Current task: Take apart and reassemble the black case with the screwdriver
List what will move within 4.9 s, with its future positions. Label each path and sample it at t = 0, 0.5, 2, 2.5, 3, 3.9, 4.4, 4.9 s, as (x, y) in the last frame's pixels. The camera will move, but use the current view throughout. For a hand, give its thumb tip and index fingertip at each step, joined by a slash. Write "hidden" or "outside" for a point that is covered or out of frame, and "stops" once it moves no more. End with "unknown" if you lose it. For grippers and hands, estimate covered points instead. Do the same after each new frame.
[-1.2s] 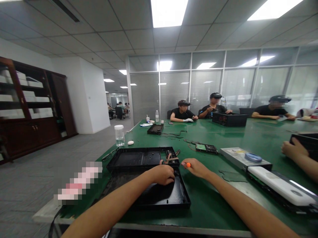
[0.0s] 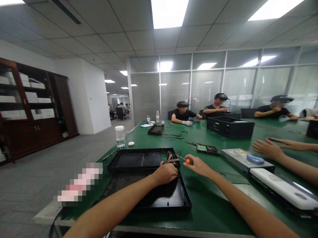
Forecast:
orange and black screwdriver: (187, 161) (191, 162) (188, 165) (176, 164) (178, 160) (178, 160) (180, 159) (193, 154)
left hand: (178, 177)/(178, 179) (176, 176)/(179, 172) (177, 176)/(179, 175) (176, 176)/(177, 175) (176, 177)/(179, 171) (176, 176)/(178, 173) stops
right hand: (186, 165)/(187, 163) (195, 151)/(196, 156) (192, 155)/(193, 159) (172, 155)/(175, 156) (177, 152)/(178, 152) (176, 149)/(180, 151) (176, 147)/(184, 151) (202, 150)/(201, 154)

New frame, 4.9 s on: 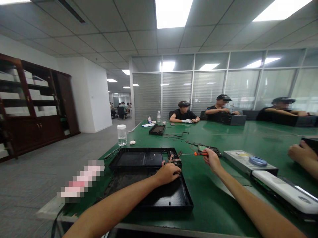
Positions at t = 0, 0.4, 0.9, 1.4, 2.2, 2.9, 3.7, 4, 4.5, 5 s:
orange and black screwdriver: (196, 154) (195, 154) (198, 153) (190, 219) (191, 178) (191, 158) (188, 161) (188, 160) (185, 163) (187, 160)
black case half with gold connector: (148, 188) (148, 188) (148, 188) (149, 194) (154, 153) (156, 157) stops
black case half with ribbon cables: (145, 159) (145, 159) (145, 159) (146, 159) (145, 175) (147, 185) (144, 185) stops
left hand: (179, 176)/(181, 174) (180, 178)/(181, 179) (182, 180)/(183, 178) (156, 168)/(156, 162) (153, 195)/(154, 187) (159, 171)/(155, 168) (157, 168)/(156, 169) (163, 163)/(163, 164) (179, 169)/(177, 168) (176, 172)/(178, 173)
right hand: (206, 150)/(204, 154) (205, 150)/(203, 153) (194, 156)/(195, 156) (200, 218)/(198, 216) (182, 167)/(180, 166) (189, 161)/(191, 166) (188, 164)/(191, 169) (187, 163)/(191, 169) (184, 168)/(188, 174) (186, 164)/(188, 167)

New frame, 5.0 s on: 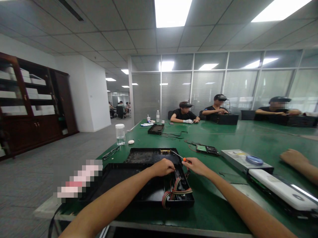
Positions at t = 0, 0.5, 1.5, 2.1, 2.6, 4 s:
orange and black screwdriver: (184, 159) (190, 158) (186, 162) (175, 161) (177, 160) (182, 160)
right hand: (183, 164)/(186, 167) (195, 150)/(196, 153) (192, 153)/(193, 157) (171, 147)/(176, 149) (174, 150)/(178, 150) (184, 151)/(188, 156)

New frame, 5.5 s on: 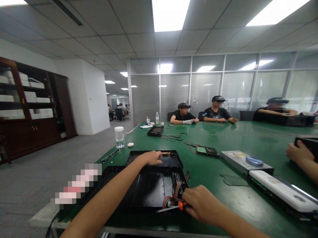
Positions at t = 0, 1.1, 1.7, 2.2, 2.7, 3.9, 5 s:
orange and black screwdriver: (178, 207) hidden (188, 161) (188, 159) (189, 158) (190, 157) (188, 163)
black case half with gold connector: (154, 159) (150, 173) (147, 189) stops
black case half with ribbon cables: (139, 189) (144, 155) (144, 160) stops
left hand: (162, 163)/(160, 159) (148, 192)/(152, 189) (142, 214)/(146, 209) (177, 181)/(181, 178) (178, 180)/(183, 177) (178, 177)/(177, 177) (177, 176)/(178, 173)
right hand: (188, 208)/(186, 203) (181, 172)/(176, 165) (187, 164)/(188, 168) (185, 161)/(187, 168) (186, 161)/(188, 167) (186, 160)/(188, 165) (194, 153)/(193, 156)

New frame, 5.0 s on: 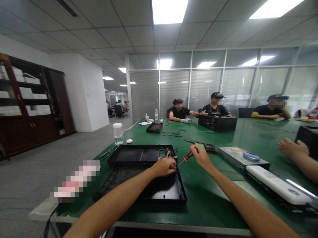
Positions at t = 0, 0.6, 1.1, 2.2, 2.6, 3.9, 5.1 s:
orange and black screwdriver: (185, 159) (185, 158) (185, 157) (191, 145) (191, 146) hidden (179, 159)
black case half with ribbon cables: (142, 155) (142, 155) (142, 155) (142, 155) (142, 155) (143, 165) (140, 188)
left hand: (174, 171)/(175, 169) (174, 172)/(176, 169) (174, 172)/(176, 169) (177, 178)/(178, 177) (173, 171)/(173, 168) (150, 184)/(153, 180) (154, 170)/(157, 166)
right hand: (192, 148)/(191, 152) (186, 154)/(187, 154) (189, 150)/(187, 152) (201, 142)/(198, 145) (184, 153)/(185, 155) (179, 158)/(178, 161) (178, 162)/(181, 167)

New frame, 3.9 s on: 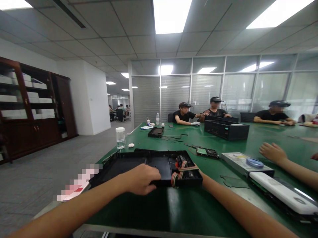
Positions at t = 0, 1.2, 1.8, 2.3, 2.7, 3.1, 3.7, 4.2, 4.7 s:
orange and black screwdriver: hidden (182, 164) (182, 163) (182, 164) (182, 164) (182, 164) (182, 164) (183, 164) (188, 157)
black case half with ribbon cables: (148, 169) (144, 193) stops
left hand: (155, 189)/(157, 184) (158, 175)/(160, 171) (160, 178)/(159, 178) (158, 175)/(157, 177) (158, 176)/(157, 177) (159, 177)/(158, 177) (157, 175)/(158, 177) (170, 177)/(170, 175) (179, 176)/(182, 178)
right hand: (182, 164)/(181, 166) (181, 167)/(184, 173) (182, 167)/(185, 174) (182, 168)/(186, 174) (182, 168)/(186, 174) (182, 168)/(186, 174) (181, 168)/(186, 175) (182, 168)/(187, 174) (187, 161)/(189, 165)

